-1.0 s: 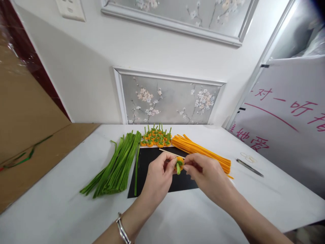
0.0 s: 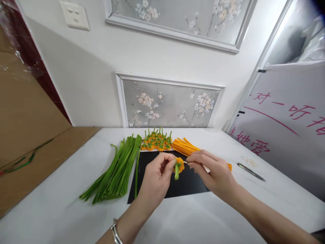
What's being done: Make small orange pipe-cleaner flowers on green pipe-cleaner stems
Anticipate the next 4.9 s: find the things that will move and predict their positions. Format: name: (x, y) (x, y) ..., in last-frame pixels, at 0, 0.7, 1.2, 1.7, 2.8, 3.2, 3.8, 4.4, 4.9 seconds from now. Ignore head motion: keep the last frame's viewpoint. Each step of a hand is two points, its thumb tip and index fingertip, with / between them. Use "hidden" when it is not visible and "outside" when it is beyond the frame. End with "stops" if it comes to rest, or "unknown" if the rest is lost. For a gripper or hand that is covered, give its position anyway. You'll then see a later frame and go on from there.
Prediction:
orange pipe-cleaner flower with green stem: (179, 166) (180, 168) (180, 165) (180, 165) (182, 173) (183, 169) (183, 172) (183, 167) (182, 166)
left hand: (177, 160)/(177, 166) (177, 162)/(178, 167) (177, 161)/(179, 164) (174, 164)/(181, 167) (181, 165)/(182, 172) (181, 164)/(182, 170) (184, 163)/(182, 170) (180, 161)/(179, 165) (179, 160)/(178, 163)
right hand: (191, 164)/(186, 167) (188, 163)/(186, 171) (186, 165)/(184, 171) (187, 167)/(186, 174) (193, 170)/(186, 174) (194, 164)/(188, 168) (192, 167)/(187, 174) (193, 162)/(187, 164) (193, 159)/(187, 161)

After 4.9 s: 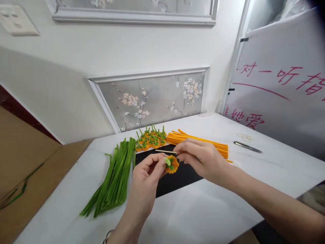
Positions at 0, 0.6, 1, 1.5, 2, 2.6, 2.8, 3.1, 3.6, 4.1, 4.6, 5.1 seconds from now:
orange pipe-cleaner flower with green stem: (171, 164) (172, 163) (172, 162) (174, 163) (174, 168) (175, 174) (176, 174) (175, 173) (173, 169) (174, 166) (174, 165) (177, 163)
left hand: (167, 159)/(168, 162) (170, 161)/(170, 162) (168, 161)/(169, 161) (170, 167)/(173, 167) (170, 162)/(171, 167) (173, 167)/(171, 170) (172, 165)/(172, 169) (174, 164)/(172, 168) (169, 162)/(168, 166) (171, 161)/(170, 165) (170, 161)/(170, 164) (181, 167)/(180, 159)
right hand: (181, 155)/(175, 158) (179, 162)/(177, 165) (178, 163)/(178, 167) (179, 160)/(179, 167) (186, 156)/(178, 160) (185, 164)/(175, 172) (185, 163)/(174, 169) (185, 162)/(175, 172) (188, 159)/(179, 162) (183, 169)/(176, 172) (183, 166)/(177, 169) (182, 163)/(183, 168)

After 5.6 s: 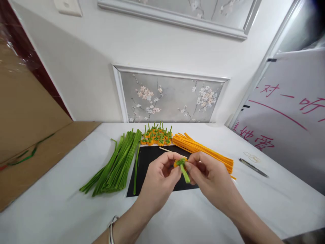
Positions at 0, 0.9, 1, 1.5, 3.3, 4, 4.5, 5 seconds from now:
orange pipe-cleaner flower with green stem: (181, 164) (180, 166) (179, 166) (178, 170) (180, 170) (180, 169) (176, 173) (175, 173)
left hand: (185, 165)/(185, 163) (185, 167)/(182, 162) (183, 168)/(182, 160) (179, 176)/(188, 155) (184, 175)/(183, 165) (185, 174)/(183, 166) (180, 178)/(183, 178) (180, 177)/(183, 179)
right hand: (189, 163)/(189, 168) (198, 161)/(193, 161) (197, 164)/(192, 164) (191, 169)/(181, 170) unknown

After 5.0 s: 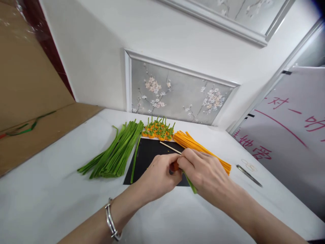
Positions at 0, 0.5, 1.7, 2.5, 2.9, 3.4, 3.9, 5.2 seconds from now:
orange pipe-cleaner flower with green stem: (177, 167) (185, 161) (188, 152) (172, 142) (175, 145) (181, 153) (183, 154) (184, 154)
left hand: (181, 172)/(184, 174) (192, 168)/(194, 159) (183, 155)/(185, 140) (176, 147)/(177, 156) (172, 150)/(175, 156) (179, 154)/(184, 151) (181, 149)/(177, 150) (183, 154)/(179, 152)
right hand: (189, 163)/(184, 168) (200, 166)/(186, 165) (190, 163)/(186, 172) (171, 154)/(165, 167) (184, 153)/(184, 144) (181, 159)/(182, 147) (182, 160)/(182, 146) (188, 157)/(187, 151)

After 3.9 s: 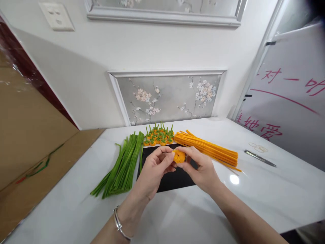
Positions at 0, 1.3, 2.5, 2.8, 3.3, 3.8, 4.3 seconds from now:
left hand: (176, 153)/(174, 154) (178, 157)/(175, 156) (178, 160)/(182, 156) (178, 162)/(181, 155) (178, 162)/(182, 156) (180, 158)/(181, 156) (177, 154)/(179, 151)
right hand: (180, 162)/(176, 150) (184, 159)/(183, 153) (186, 157)/(183, 155) (185, 156)/(184, 157) (185, 156)/(184, 155) (183, 157)/(182, 152) (185, 152)/(182, 151)

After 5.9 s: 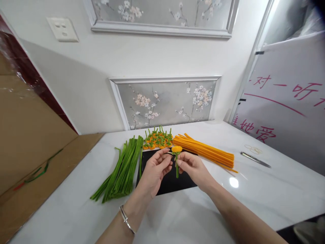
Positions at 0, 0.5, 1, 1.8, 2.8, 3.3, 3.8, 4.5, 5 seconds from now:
orange pipe-cleaner flower with green stem: (177, 152) (172, 151) (164, 152) (162, 154) (163, 144) (155, 150) stops
left hand: (172, 157)/(170, 151) (177, 160)/(180, 157) (171, 156)/(170, 165) (165, 155)/(166, 147) (189, 176)/(194, 173) (189, 173)/(194, 175) (191, 175)/(195, 177) (189, 177)/(196, 180) (185, 167)/(189, 170)
right hand: (176, 160)/(177, 163) (178, 160)/(175, 161) (171, 168)/(170, 174) (174, 164)/(171, 171) (174, 142)/(175, 143) (157, 144)/(154, 147) (154, 144)/(154, 144) (168, 145)/(161, 146) (159, 142)/(157, 143)

